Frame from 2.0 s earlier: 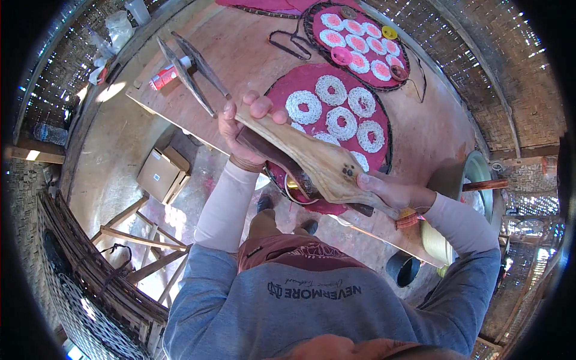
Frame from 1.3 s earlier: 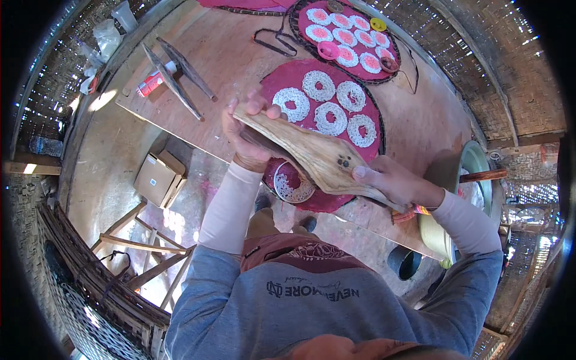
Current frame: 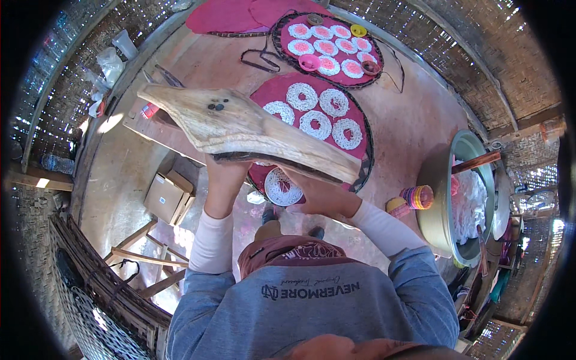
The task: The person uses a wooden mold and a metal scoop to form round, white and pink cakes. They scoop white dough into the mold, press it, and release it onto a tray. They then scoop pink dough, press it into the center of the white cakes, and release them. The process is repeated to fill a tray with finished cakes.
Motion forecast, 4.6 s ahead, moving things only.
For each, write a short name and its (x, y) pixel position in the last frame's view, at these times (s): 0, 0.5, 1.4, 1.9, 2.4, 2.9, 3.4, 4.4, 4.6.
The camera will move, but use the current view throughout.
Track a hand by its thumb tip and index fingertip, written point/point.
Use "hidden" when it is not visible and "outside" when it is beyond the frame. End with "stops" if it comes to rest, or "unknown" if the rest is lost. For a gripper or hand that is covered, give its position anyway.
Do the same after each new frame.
light wooden press with brass barrel: (236, 130) (258, 126) (354, 151) (327, 179) (328, 183) (321, 177) (343, 159) (234, 78) (228, 64)
white plastic ring: (284, 186) (325, 200) (320, 197) (320, 197) (320, 197) (320, 197) (320, 197) (390, 149) (388, 155)
left hand: (260, 147)/(245, 131) (279, 147)/(264, 127) (337, 168)/(343, 115) (255, 118)/(266, 130) (265, 130)/(273, 142) (253, 121)/(259, 137) (332, 172)/(330, 133) (235, 91)/(229, 83) (236, 76)/(231, 72)
right hand: (290, 207)/(279, 164) (330, 221)/(321, 172) (395, 205)/(370, 198) (358, 185)/(354, 215) (360, 192)/(368, 223) (347, 192)/(362, 208) (382, 181)/(373, 209) (380, 150)/(410, 138) (377, 154)/(403, 143)

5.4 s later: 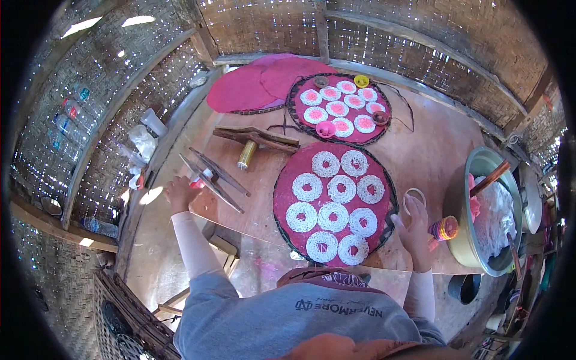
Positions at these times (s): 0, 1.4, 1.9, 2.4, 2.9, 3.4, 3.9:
dark wooden press mold with barrel: (207, 184) (299, 205) (298, 212) (298, 212) (315, 240) (331, 238) (350, 242)
dark wooden plunger with white piston: (219, 172) (308, 190) (303, 199) (306, 199) (322, 229) (341, 227) (361, 235)
left hand: (200, 187)/(188, 178) (226, 162)/(243, 173) (232, 176)/(241, 189) (220, 170)/(238, 186) (254, 199)/(266, 214) (260, 190)/(279, 209) (303, 192)/(311, 210)
right hand: (394, 217)/(407, 195) (326, 187)/(322, 207) (321, 196)/(342, 218) (337, 199)/(343, 218) (347, 227)/(365, 251) (371, 227)/(371, 240) (384, 236)/(394, 261)

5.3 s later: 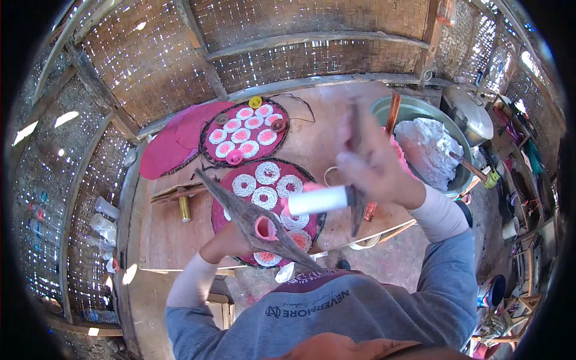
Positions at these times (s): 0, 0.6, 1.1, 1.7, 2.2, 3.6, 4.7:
dark wooden press mold with barrel: (265, 229) (253, 217) (316, 185) (312, 178) (350, 143) (294, 146) (342, 162)
dark wooden plunger with white piston: (354, 184) (295, 152) (324, 129) (317, 135) (331, 119) (289, 120) (331, 139)
long wooden spatula for pink dough: (393, 114) (393, 114) (412, 125) (428, 157) (435, 152) (440, 168) (440, 168)
left hand: (282, 246)/(281, 230) (304, 185)/(292, 171) (319, 154)/(305, 146) (314, 148)/(299, 139) (352, 134)/(339, 122) (290, 133)/(291, 122) (345, 153)/(336, 148)
right hand: (342, 157)/(345, 126) (344, 152)/(347, 162) (403, 138)/(405, 137) (418, 160)/(414, 157) (451, 159)/(444, 151) (383, 220)/(391, 208) (393, 160)/(403, 147)

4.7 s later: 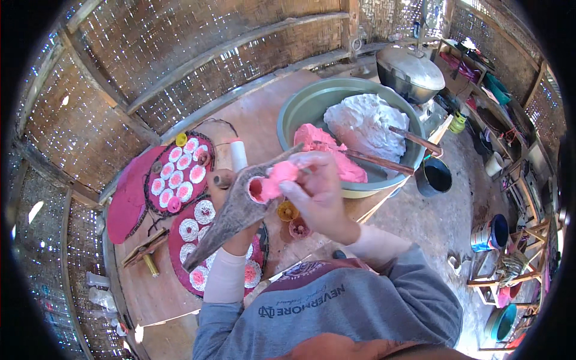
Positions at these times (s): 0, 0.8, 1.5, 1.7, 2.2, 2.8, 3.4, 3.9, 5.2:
dark wooden press mold with barrel: (252, 193) (244, 175) (226, 171) (231, 172) (156, 198) (166, 223) (215, 268) (199, 249) (201, 263)
dark wooden plunger with white piston: (232, 173) (219, 162) (209, 161) (207, 158) (229, 186) (263, 221) (209, 250) (192, 228) (199, 249)
long wooden spatula for pink dough: (371, 158) (375, 153) (351, 175) (291, 179) (361, 146) (354, 147) stops
left hand: (252, 182)/(241, 180) (248, 169)/(224, 161) (245, 168)/(233, 162) (237, 159)/(217, 154) (182, 196)/(166, 176) (187, 221)/(182, 210) (240, 278)/(224, 259) (210, 258)/(201, 234) (157, 256)/(164, 256)
right hand: (284, 189)/(292, 170) (358, 157)/(357, 148) (338, 181)/(343, 173) (298, 190)/(303, 180) (337, 147)/(340, 142) (258, 187)/(229, 211) (212, 269)/(197, 219) (206, 237)/(215, 250) (212, 244)/(235, 248)

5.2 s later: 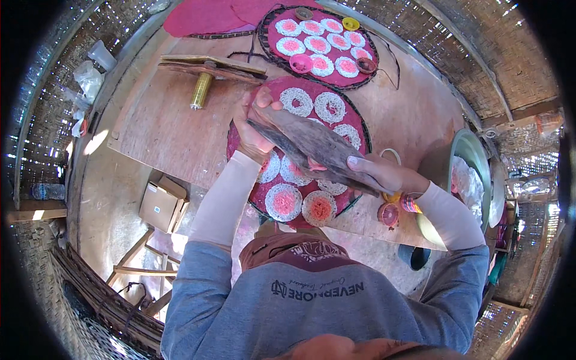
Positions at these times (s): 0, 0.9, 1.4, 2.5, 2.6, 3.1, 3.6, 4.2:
dark wooden press mold with barrel: (301, 157) (339, 168) (320, 127) (349, 133) (349, 133) (343, 104) (332, 102) (303, 97)
dark wooden plunger with white piston: (317, 144) (354, 158) (333, 115) (359, 122) (359, 122) (357, 93) (340, 90) (310, 84)
left hand: (243, 92)/(255, 101) (303, 93)/(314, 104) (264, 56)/(277, 62) (313, 61)/(323, 70) (311, 61)/(322, 69) (301, 24)/(327, 27) (284, 40)/(298, 45) (243, 36)/(255, 40)
right hand: (348, 161)/(341, 177) (383, 177)/(369, 190) (364, 124)/(348, 151) (388, 134)/(380, 163) (387, 134)/(381, 165) (389, 104)/(373, 134) (368, 95)/(374, 129) (335, 85)/(336, 114)

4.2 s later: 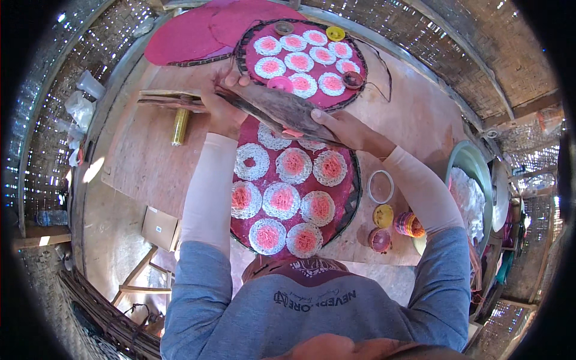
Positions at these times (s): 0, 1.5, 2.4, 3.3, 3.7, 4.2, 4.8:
dark wooden press mold with barrel: (282, 125) (245, 140) (414, 147) stops
dark wooden plunger with white piston: (288, 111) (256, 122) (403, 136) stops
small yellow plastic cup: (383, 216) (383, 216) (383, 216) (358, 179) (223, 201) (215, 204) (213, 167)
small pink plastic cup: (380, 239) (380, 239) (380, 239) (351, 228) (338, 222) (332, 225) (332, 225)
left hand: (212, 67)/(225, 70) (161, 89)/(189, 81) (280, 210)/(281, 196) (358, 167)/(356, 159) (215, 190)/(211, 183) (205, 195)/(201, 190) (201, 160)/(197, 155)
right hand: (314, 111)/(320, 139) (295, 131)/(301, 143) (397, 192)/(403, 189) (359, 227)/(360, 220) (348, 222)/(346, 211) (367, 194)/(365, 183) (413, 221)/(420, 213)

